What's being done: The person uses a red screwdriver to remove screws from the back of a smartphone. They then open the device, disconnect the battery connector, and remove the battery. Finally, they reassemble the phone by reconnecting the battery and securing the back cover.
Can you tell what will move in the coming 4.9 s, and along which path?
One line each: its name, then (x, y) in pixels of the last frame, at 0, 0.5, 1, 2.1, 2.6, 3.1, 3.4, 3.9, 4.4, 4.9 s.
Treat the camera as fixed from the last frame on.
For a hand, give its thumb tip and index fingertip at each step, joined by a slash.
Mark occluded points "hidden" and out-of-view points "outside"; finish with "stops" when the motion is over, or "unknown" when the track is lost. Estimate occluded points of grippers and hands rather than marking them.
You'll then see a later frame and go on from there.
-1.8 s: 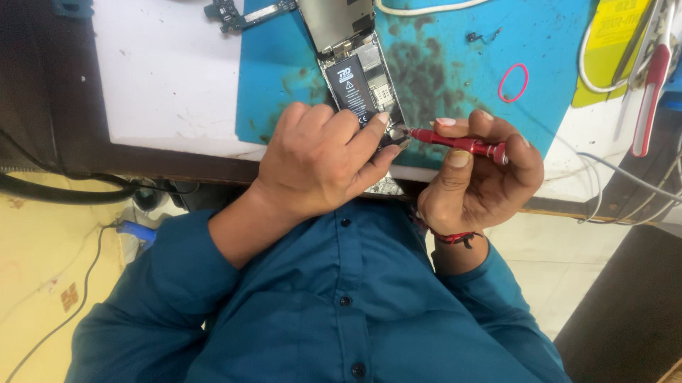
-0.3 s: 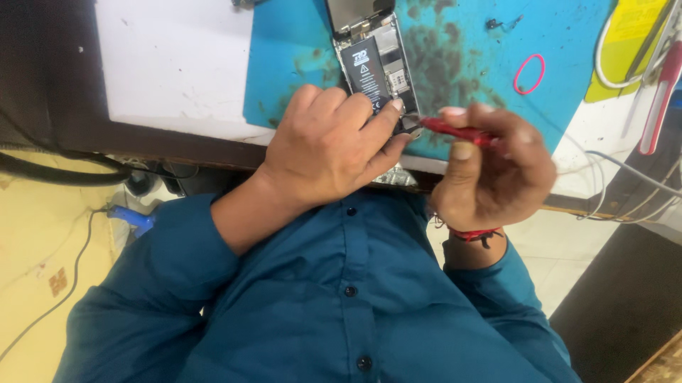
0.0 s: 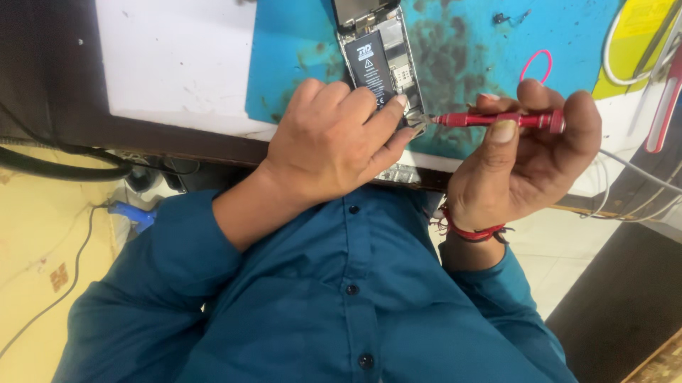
red precision screwdriver: (492, 120) (481, 106) (481, 105) (468, 133) (463, 132) (439, 136) (455, 125) (438, 126) stops
right hand: (508, 124)/(579, 105) (499, 103)/(566, 74) (498, 101)/(563, 72) (471, 141)/(543, 136) (467, 142)/(540, 135) (444, 146)/(466, 139) (432, 120)/(466, 116) (442, 145)/(472, 140) (437, 139)/(472, 134) (426, 132)/(473, 145)

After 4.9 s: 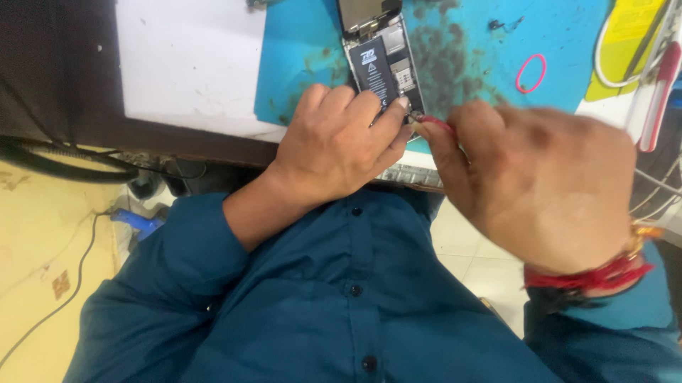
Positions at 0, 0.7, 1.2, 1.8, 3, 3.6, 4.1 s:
red precision screwdriver: (439, 126) (497, 125) (493, 134) (490, 135) (555, 123) (520, 114) (503, 112)
smartphone with black screen: (384, 79) (376, 82) (375, 81) (379, 82) (358, 47) (373, 84) (376, 84)
left hand: (406, 132)/(402, 102) (398, 132)/(396, 103) (398, 130)/(394, 103) (397, 138)/(397, 108) (439, 75)/(428, 79) (392, 96)/(402, 79) (399, 119)/(404, 96)
right hand: (427, 133)/(472, 144) (522, 138)/(525, 132) (509, 150)/(527, 143) (504, 152)/(524, 145) (575, 141)/(575, 136) (516, 120)/(574, 112) (507, 116)/(570, 99)

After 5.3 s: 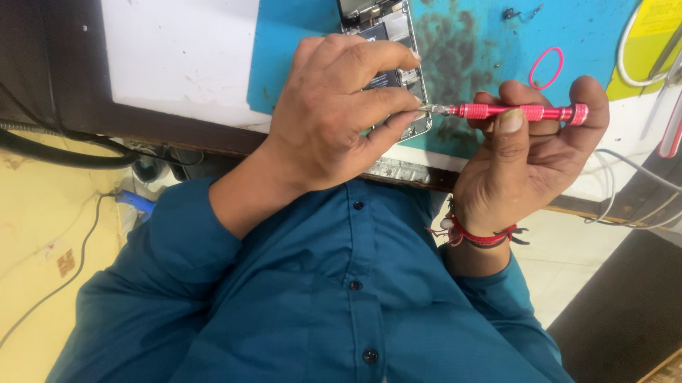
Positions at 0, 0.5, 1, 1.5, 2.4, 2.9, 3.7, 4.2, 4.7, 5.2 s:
red precision screwdriver: (503, 112) (515, 115) (482, 106) (480, 105) (441, 89) (484, 65) (561, 22) stops
left hand: (407, 119)/(410, 105) (408, 122)/(407, 83) (402, 142)/(394, 96) (403, 142)/(399, 95) (402, 132)/(398, 89) (402, 129)/(400, 90) outside (377, 108)/(386, 107) (368, 129)/(380, 90) (332, 109)/(335, 35)
right hand: (516, 113)/(583, 86) (505, 120)/(630, 106) (469, 115)/(563, 110) (465, 112)/(548, 108) (443, 106)/(501, 115) (450, 100)/(498, 105) (425, 103)/(446, 90) (441, 129)/(473, 100) (369, 143)/(420, 98) (365, 131)/(418, 97)

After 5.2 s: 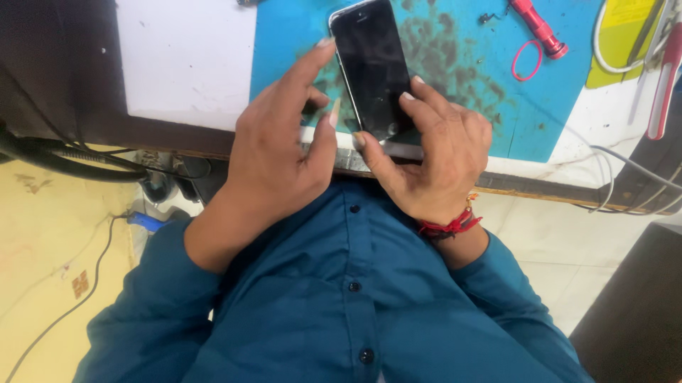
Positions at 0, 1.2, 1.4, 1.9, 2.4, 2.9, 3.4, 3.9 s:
smartphone with black screen: (375, 70) (388, 124) (396, 141) (399, 150) (377, 136) (351, 95) (348, 108) (355, 119)
left hand: (329, 115)/(327, 44) (382, 184)/(386, 76) (385, 202)/(397, 100) (388, 208)/(401, 112) (362, 180)/(361, 98) (300, 64)/(337, 13) (300, 54)/(350, 25) (313, 68)/(361, 37)
right hand: (362, 134)/(410, 98) (376, 177)/(420, 118) (383, 189)/(427, 127) (393, 191)/(420, 132) (366, 185)/(393, 129) (342, 206)/(400, 96) (344, 191)/(418, 104) (351, 201)/(425, 109)

